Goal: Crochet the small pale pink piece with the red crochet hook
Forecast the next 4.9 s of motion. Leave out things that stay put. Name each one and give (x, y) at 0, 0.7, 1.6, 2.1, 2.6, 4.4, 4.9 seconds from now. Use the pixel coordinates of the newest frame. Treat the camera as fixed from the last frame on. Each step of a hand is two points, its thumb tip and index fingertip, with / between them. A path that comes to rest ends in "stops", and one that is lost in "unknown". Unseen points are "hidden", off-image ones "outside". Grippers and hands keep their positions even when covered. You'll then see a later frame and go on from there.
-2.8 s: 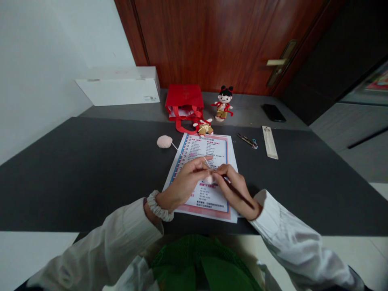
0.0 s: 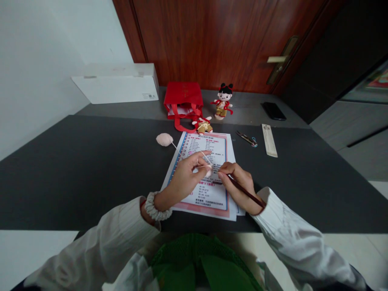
red crochet hook: (240, 188) (238, 193) (245, 151) (246, 151) (242, 151) hidden hidden
small pale pink crochet piece: (207, 171) (209, 169) (204, 165) (211, 169) (215, 172) outside hidden
left hand: (210, 168)/(214, 160) (213, 165)/(214, 150) (206, 162)/(211, 158) (212, 169)/(216, 170) (215, 172)/(220, 171) (168, 177)/(179, 163) unknown
right hand: (219, 176)/(221, 179) (216, 177)/(218, 181) (217, 153)/(227, 160) (222, 157)/(234, 162) (223, 158)/(235, 159) unknown

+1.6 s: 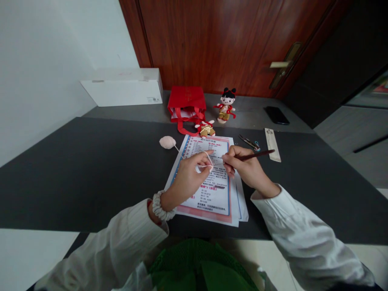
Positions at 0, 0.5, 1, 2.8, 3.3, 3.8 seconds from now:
red crochet hook: (249, 156) (249, 156) (245, 156) hidden hidden outside
small pale pink crochet piece: (208, 169) (214, 174) (218, 176) outside hidden (328, 225)
left hand: (209, 166)/(215, 162) (215, 173)/(220, 175) (218, 177)/(223, 176) (172, 180)/(182, 167) unknown
right hand: (221, 157)/(231, 164) (225, 162)/(238, 166) (226, 163)/(238, 163) unknown

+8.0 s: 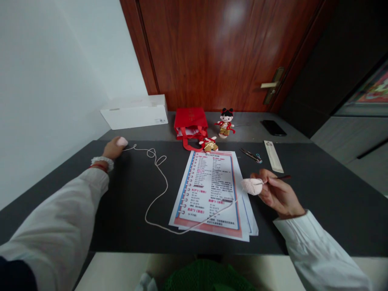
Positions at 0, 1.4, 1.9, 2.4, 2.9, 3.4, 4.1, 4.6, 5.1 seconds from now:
red crochet hook: (273, 180) (240, 171) (236, 175) stops
small pale pink crochet piece: (252, 187) (217, 187) (214, 190) (216, 193) (215, 191) (213, 195) (216, 188) (214, 181) (213, 182)
pale pink yarn ball: (122, 142) (173, 137) stops
left hand: (134, 142)/(131, 138) (204, 158)/(210, 154) (205, 156)/(215, 155) (208, 179)/(217, 179) (212, 175)/(218, 166) (209, 175)/(217, 182) (209, 180)/(216, 179) (215, 181)/(216, 171) (215, 181)/(214, 180)
right hand: (268, 180)/(266, 183) (226, 176)/(225, 179) (222, 180)/(221, 183) (224, 182)/(223, 185) (223, 180)/(222, 184) (220, 186)/(220, 188) (223, 179)/(223, 182) (220, 175)/(224, 179) (218, 176)/(222, 178)

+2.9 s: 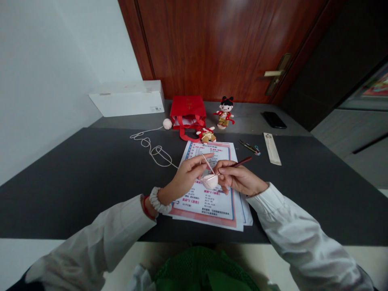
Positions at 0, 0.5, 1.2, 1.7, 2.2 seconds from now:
small pale pink crochet piece: (210, 182) (208, 186) (211, 179) (209, 171) (208, 172)
left hand: (208, 165)/(215, 156) (205, 165)/(212, 172) (205, 170)/(212, 169) (211, 171)/(212, 161) (210, 171)/(209, 170)

